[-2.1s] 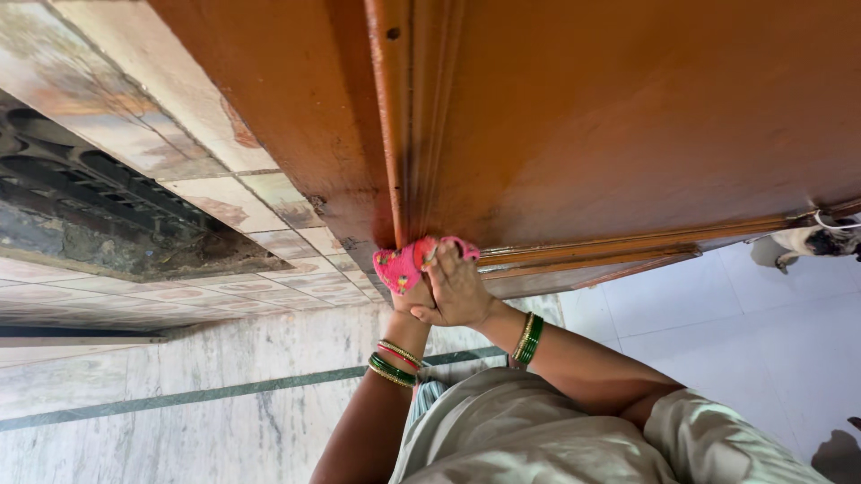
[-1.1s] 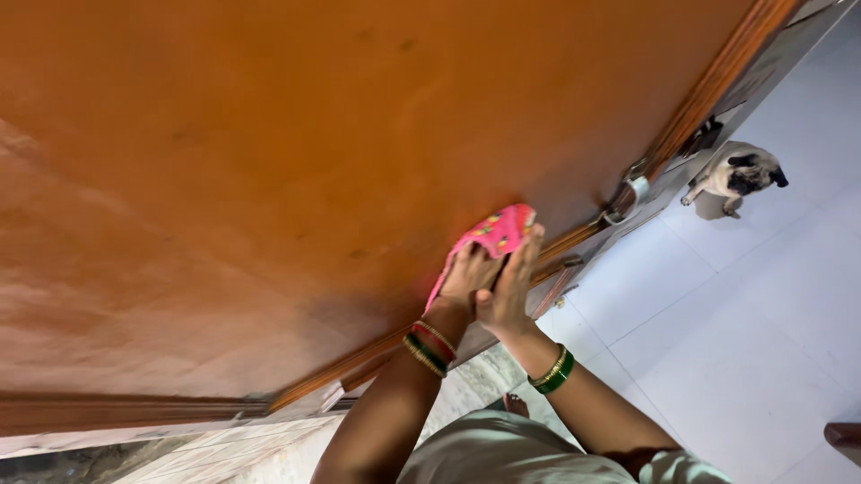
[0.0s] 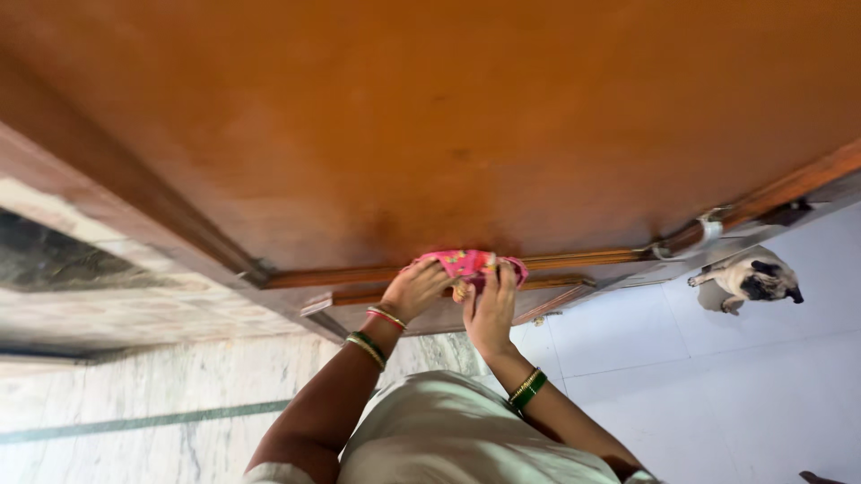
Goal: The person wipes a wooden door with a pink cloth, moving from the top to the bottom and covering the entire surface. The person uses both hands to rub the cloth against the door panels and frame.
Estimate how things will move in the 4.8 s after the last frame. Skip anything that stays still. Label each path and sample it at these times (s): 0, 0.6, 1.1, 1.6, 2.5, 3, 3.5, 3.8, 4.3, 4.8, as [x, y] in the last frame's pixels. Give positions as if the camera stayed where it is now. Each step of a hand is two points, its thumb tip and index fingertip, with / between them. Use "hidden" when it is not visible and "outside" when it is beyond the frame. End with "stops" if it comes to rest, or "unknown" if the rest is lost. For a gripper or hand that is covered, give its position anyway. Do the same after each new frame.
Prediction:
pink patterned cloth: [468, 266] [283, 291] [442, 276] [626, 262] [418, 277] [286, 280] [256, 193] [300, 266] [215, 178] [216, 184]
left hand: [438, 292]/[454, 271] [301, 312]/[286, 294] [427, 314]/[436, 284] [593, 293]/[611, 270] [392, 303]/[397, 281] [284, 301]/[260, 281] [243, 225]/[236, 205] [290, 282]/[290, 272] [223, 205]/[208, 183] [235, 217]/[213, 185]
right hand: [471, 287]/[492, 262] [303, 311]/[289, 286] [454, 290]/[454, 270] [618, 273]/[631, 260] [435, 302]/[432, 274] [302, 301]/[286, 281] [248, 220]/[246, 182] [276, 281]/[271, 267] [191, 212]/[174, 167] [155, 218]/[166, 174]

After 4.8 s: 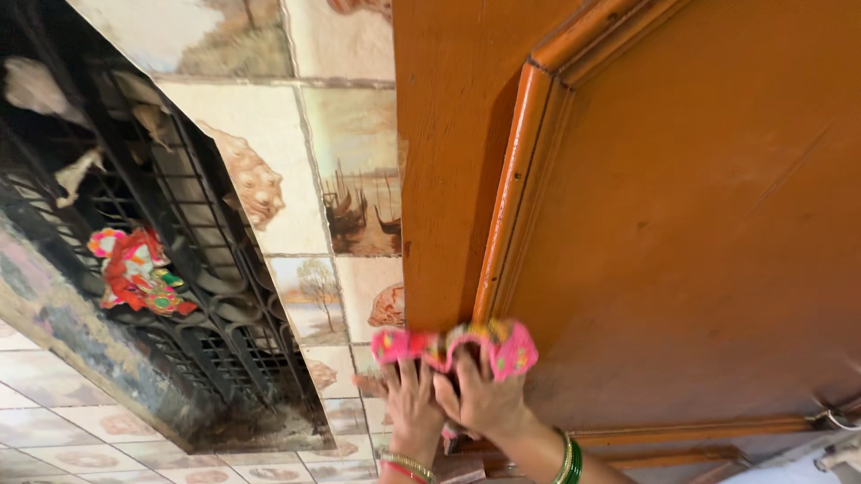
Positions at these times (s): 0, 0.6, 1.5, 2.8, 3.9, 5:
pink patterned cloth: [455, 348] [466, 250] outside outside outside [694, 159]
left hand: [439, 377]/[425, 348] [449, 294]/[435, 251] unknown
right hand: [438, 377]/[458, 342] [429, 295]/[478, 217] unknown

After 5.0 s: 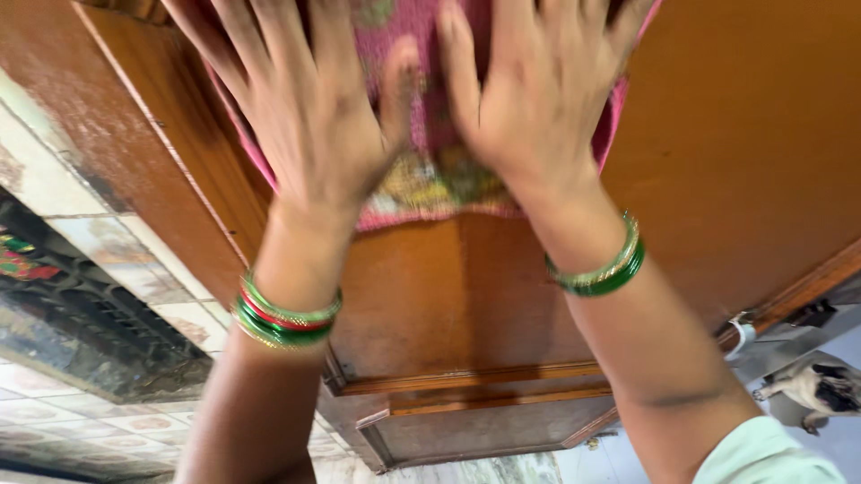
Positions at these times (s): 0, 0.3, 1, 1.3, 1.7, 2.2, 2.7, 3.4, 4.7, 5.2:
pink patterned cloth: [424, 101] [358, 119] [402, 366] [444, 334] [571, 166] [797, 196] [641, 326] [533, 377] [589, 371] [665, 380]
left hand: [427, 73]/outside [341, 110]/[286, 56] [390, 383]/[368, 361] [437, 347]/[393, 323] [560, 198]/[500, 149] [778, 218]/[776, 176] [618, 350]/[633, 332] [491, 400]/[511, 377] [539, 401]/[559, 380] [598, 387]/[627, 382]

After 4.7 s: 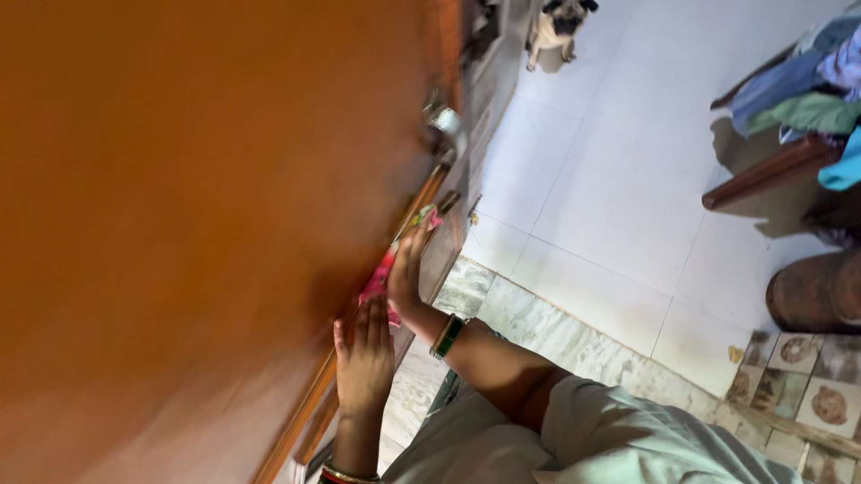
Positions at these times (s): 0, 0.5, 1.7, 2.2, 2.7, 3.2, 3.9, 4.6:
pink patterned cloth: [393, 265] [455, 181] [472, 177] [437, 220] [456, 197] [394, 305] [380, 285] [416, 252]
left hand: [382, 341]/[379, 304] [412, 268]/[427, 235] [451, 274]/[434, 233] [458, 282]/[438, 229] [464, 282]/[443, 222] [424, 370]/[402, 333] [329, 411]/[329, 412] [397, 324]/[406, 297]
right hand: [411, 235]/[427, 214] [462, 150]/[484, 141] [459, 166]/[466, 163] [448, 192]/[454, 188] [453, 177]/[465, 167] [394, 271]/[397, 256] [382, 288]/[376, 254] [419, 265]/[400, 259]

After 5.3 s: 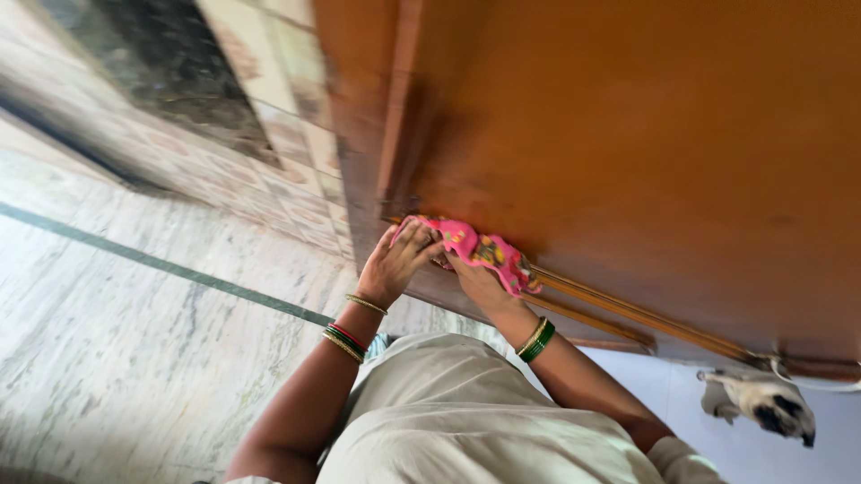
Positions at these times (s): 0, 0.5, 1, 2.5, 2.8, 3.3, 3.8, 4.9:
pink patterned cloth: [468, 249] [458, 241] [609, 236] [554, 152] outside [496, 230] [789, 149] [590, 286]
left hand: [418, 256]/[441, 234] [448, 258]/[432, 230] [549, 203]/[552, 186] [541, 162]/[504, 114] unknown
right hand: [461, 259]/[448, 234] [473, 264]/[464, 250] [558, 231]/[587, 217] [563, 173]/[574, 139] unknown

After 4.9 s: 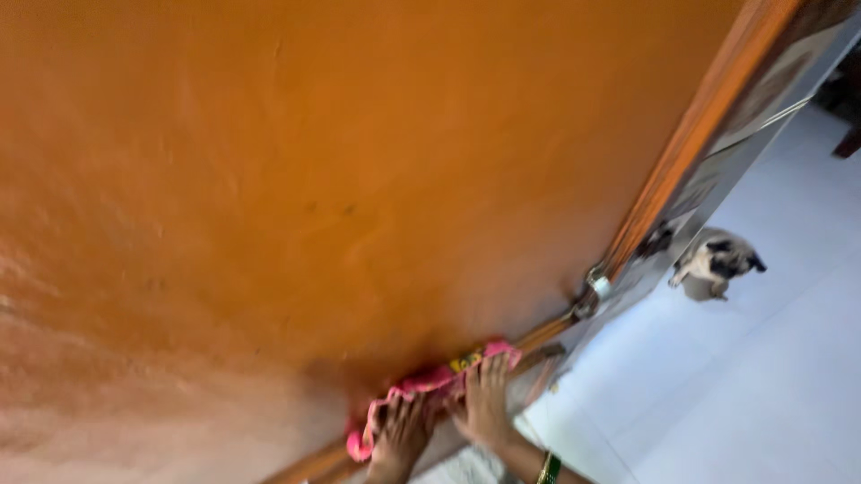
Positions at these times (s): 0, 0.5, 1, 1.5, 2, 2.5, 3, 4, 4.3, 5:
pink patterned cloth: [437, 383] [563, 15] outside hidden outside hidden hidden hidden hidden hidden
left hand: [433, 392]/[433, 374] [552, 12]/outside outside unknown
right hand: [450, 390]/[478, 353] outside outside unknown

